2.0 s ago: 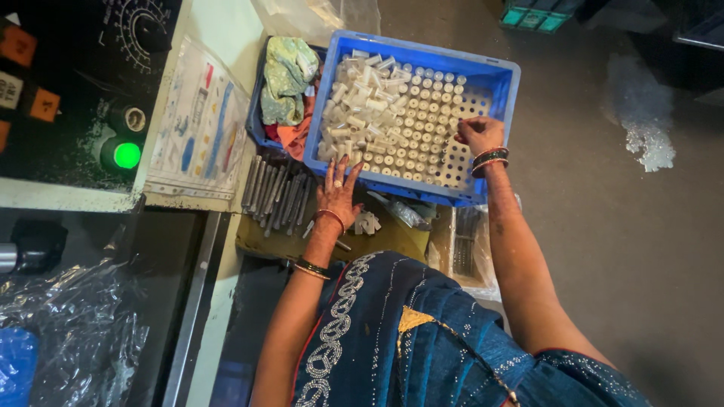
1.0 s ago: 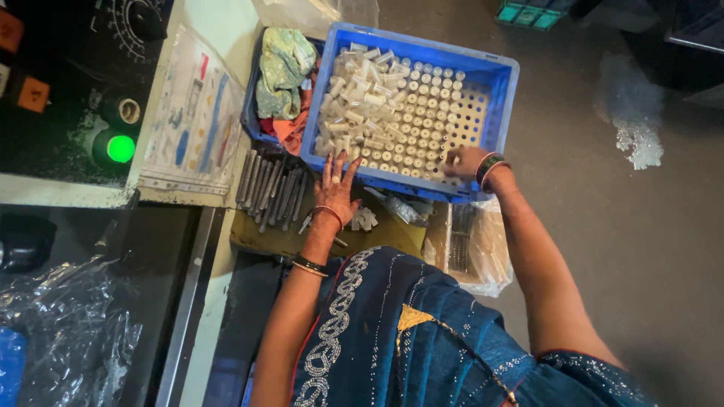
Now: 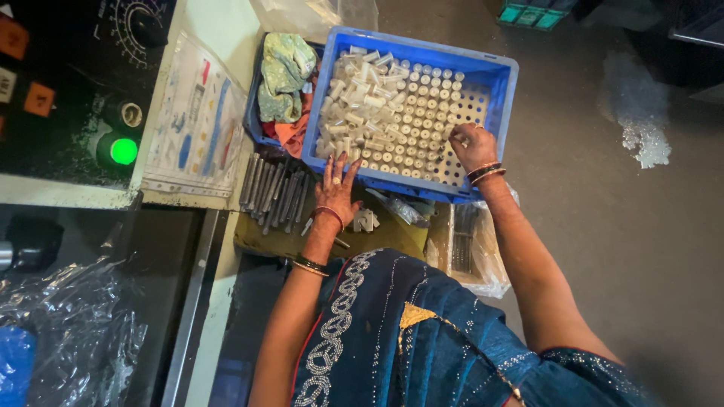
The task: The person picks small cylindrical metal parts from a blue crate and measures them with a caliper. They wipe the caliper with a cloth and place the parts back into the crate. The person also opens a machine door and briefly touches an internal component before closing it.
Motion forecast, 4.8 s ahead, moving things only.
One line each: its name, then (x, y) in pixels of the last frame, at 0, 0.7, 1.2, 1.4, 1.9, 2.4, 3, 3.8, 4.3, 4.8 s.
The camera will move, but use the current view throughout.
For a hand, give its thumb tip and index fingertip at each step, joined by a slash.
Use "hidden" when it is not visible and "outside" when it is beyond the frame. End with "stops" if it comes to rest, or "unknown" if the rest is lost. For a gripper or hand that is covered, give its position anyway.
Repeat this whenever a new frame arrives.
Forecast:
pale green cloth: (285, 77) (285, 77) (285, 77) (285, 77) (285, 77) (285, 77) (285, 77) (277, 78) (231, 223) (316, 165)
machined steel rod: (447, 144) (446, 146) (445, 142) (442, 142) (424, 134) (428, 131) (444, 159) hidden hidden hidden
left hand: (358, 205)/(359, 159) (358, 207)/(359, 160) (358, 206)/(359, 159) (359, 206)/(359, 160) (359, 205)/(359, 160) (359, 206)/(359, 160) (362, 205)/(361, 160) (253, 302)/(237, 283) (248, 223)/(247, 201) (307, 231)/(320, 207)
right hand: (452, 139)/(454, 134) (458, 150)/(450, 137) (448, 146)/(445, 134) (446, 143)/(446, 132) (426, 136)/(425, 129) (424, 134)/(422, 121) (451, 160)/(449, 154) (272, 96)/(270, 72) (239, 263)/(219, 222) (330, 160)/(316, 149)

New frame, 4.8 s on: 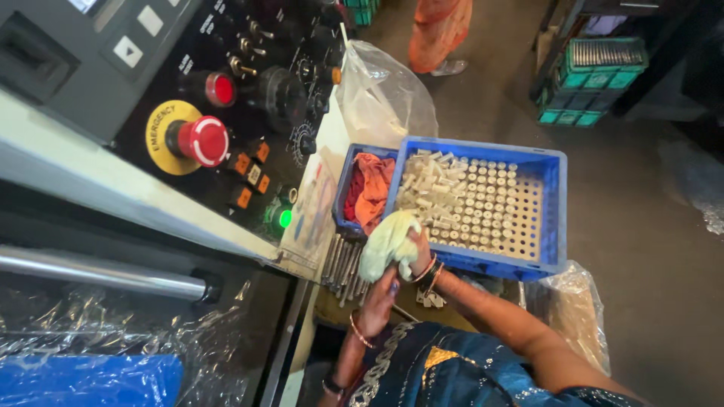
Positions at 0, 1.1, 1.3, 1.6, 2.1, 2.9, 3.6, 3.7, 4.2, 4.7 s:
pale green cloth: (388, 244) (380, 291) (368, 175) (351, 174) stops
sliding machine door with blue window: (119, 350) (119, 350) (119, 350) (119, 350) outside outside outside outside stops
shiny machined steel rod: hidden hidden hidden hidden hidden hidden outside outside outside (190, 389)
steel rod blank: (404, 315) (404, 315) (404, 315) (404, 315) (404, 315) (404, 315) (404, 315) (404, 315) (404, 315) (378, 298)
small metal lathe carrier clamp: (380, 300) (380, 300) (380, 300) (380, 300) (380, 300) (380, 300) (380, 300) (380, 300) (380, 300) (366, 296)
small metal lathe carrier clamp: hidden hidden hidden hidden hidden hidden outside outside outside (188, 380)
left hand: (396, 282)/(404, 264) (368, 320)/(372, 302) (307, 401)/(323, 363) (243, 394)/(221, 368) (187, 291)/(162, 275) outside outside outside outside (206, 387)/(204, 379)
right hand: (408, 229)/(396, 222) (353, 279)/(355, 251) (357, 198)/(375, 157) (431, 246)/(441, 218) (444, 294)/(451, 255) (403, 257)/(408, 241) (312, 211)/(303, 206) (313, 201)/(304, 194) (331, 202)/(325, 186) (365, 314)/(351, 296)

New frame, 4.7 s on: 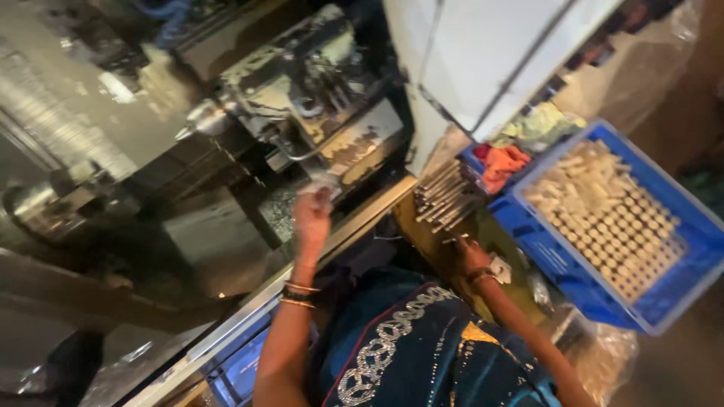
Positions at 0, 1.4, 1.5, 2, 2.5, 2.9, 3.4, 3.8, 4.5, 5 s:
sliding machine door with blue window: (51, 345) (51, 345) (51, 345) (51, 345) (51, 345) (51, 345) (51, 345) outside outside (55, 199)
shiny machined steel rod: (320, 189) (428, 259) (428, 259) (428, 259) (428, 259) (428, 259) (428, 259) (428, 259) (428, 259) (419, 253)
steel rod blank: (464, 249) (189, 192) (172, 189) (159, 180) (152, 186) (151, 183) (79, 213) (79, 213) (79, 213) hidden
small metal lathe carrier clamp: (455, 239) (167, 194) (151, 191) (140, 191) (138, 200) (136, 197) (77, 218) (77, 218) hidden hidden
small metal lathe carrier clamp: (324, 181) (460, 246) (460, 246) (460, 246) (460, 246) (460, 246) (460, 246) (460, 246) hidden hidden
left hand: (323, 198)/(323, 191) (217, 180)/(214, 178) (199, 174)/(193, 172) (180, 161)/(170, 164) (169, 158)/(170, 154) (167, 156)/(167, 151) (125, 243)/(94, 225) outside (131, 249)/(54, 277) (331, 166)/(237, 117)
right hand: (456, 251)/(455, 229) (546, 120)/(551, 102) (541, 118)/(544, 101) unknown

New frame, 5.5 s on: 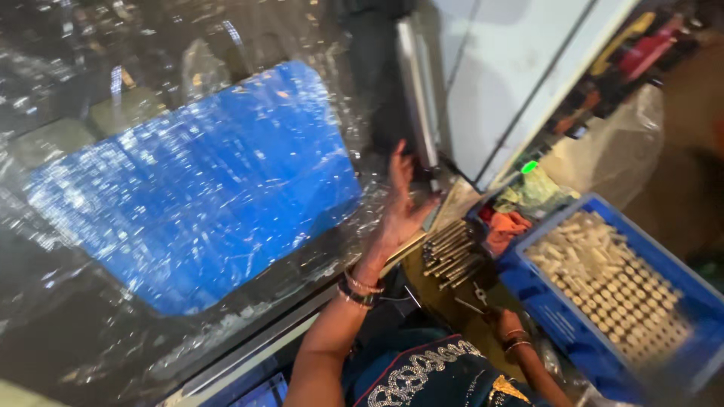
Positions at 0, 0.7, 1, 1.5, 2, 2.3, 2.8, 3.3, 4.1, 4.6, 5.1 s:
sliding machine door with blue window: (215, 187) (201, 237) stops
shiny machined steel rod: (472, 308) (633, 305) outside outside outside (716, 326) (679, 336) (674, 337) hidden hidden hidden
small metal lathe carrier clamp: (481, 295) (486, 301) (486, 301) (486, 301) (486, 301) (486, 301) (486, 301) (486, 301) (491, 300) (471, 290) (447, 278)
dark steel rod blank: hidden hidden hidden hidden hidden hidden hidden hidden hidden (467, 267) (459, 284)
left hand: (438, 197)/(397, 149) (477, 303)/(477, 299) (417, 352)/(413, 351) (442, 310)/(442, 305) (420, 356)/(418, 351) (443, 347)/(443, 336) (456, 345)/(457, 337) (456, 343)/(458, 333) (424, 341)/(424, 336) (404, 319)/(406, 311) (439, 295)/(429, 285)
right hand: (477, 310)/(480, 304) (594, 315)/(598, 309) outside (676, 340)/(682, 337) (671, 339)/(675, 338) (664, 342)/(667, 341) (641, 356)/(641, 353) (636, 357)/(633, 355) (511, 308)/(508, 294) (459, 261)/(471, 262) (472, 281)/(463, 281)

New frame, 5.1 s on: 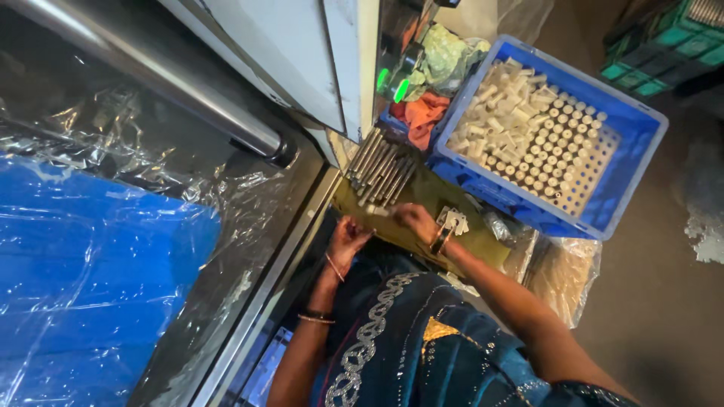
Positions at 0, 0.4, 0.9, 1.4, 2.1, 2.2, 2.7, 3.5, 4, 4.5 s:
small metal lathe carrier clamp: (377, 210) (408, 212) (409, 205) (403, 202) (404, 205) (401, 207) (401, 219) stops
dark steel rod blank: (390, 211) (430, 215) hidden hidden (425, 197) (420, 196) (417, 198) (420, 215) stops
left hand: (372, 235)/(359, 228) (360, 238)/(345, 236) (326, 242)/(320, 244) (322, 242)/(322, 242) (307, 239)/(339, 228) (298, 253)/(329, 238) (239, 384)/(235, 388) (376, 256)/(378, 248) (388, 254)/(391, 245) (397, 254)/(400, 245)
right hand: (399, 210)/(392, 210) (423, 226)/(424, 220) (417, 205)/(428, 200) (413, 203)/(413, 200) (421, 205)/(417, 193) (414, 206)/(411, 192) (415, 216)/(409, 193) (546, 221)/(544, 212) (541, 220)/(536, 215) (556, 209)/(552, 210)

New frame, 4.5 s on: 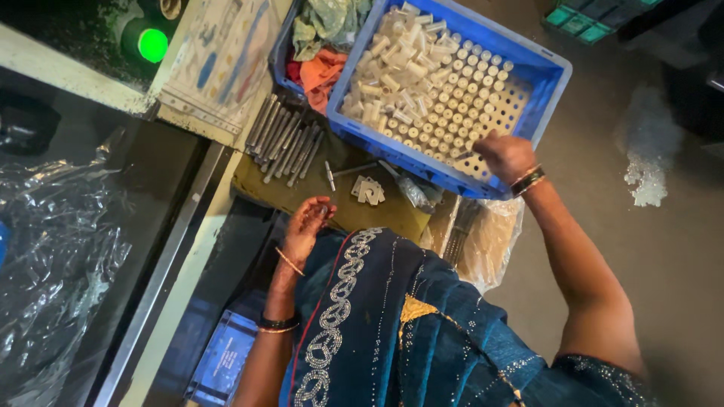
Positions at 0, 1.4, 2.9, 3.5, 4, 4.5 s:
shiny machined steel rod: (467, 155) (476, 141) (356, 175) (357, 178) (348, 181) (349, 178)
left hand: (322, 210)/(327, 199) (363, 195)/(363, 174) (342, 195)/(344, 187) (348, 187)/(340, 179) (330, 197)/(328, 190) (311, 193)/(318, 197)
right hand: (481, 146)/(477, 147) (486, 138)/(488, 133) (367, 168)/(358, 165) (369, 176)/(361, 170) stops

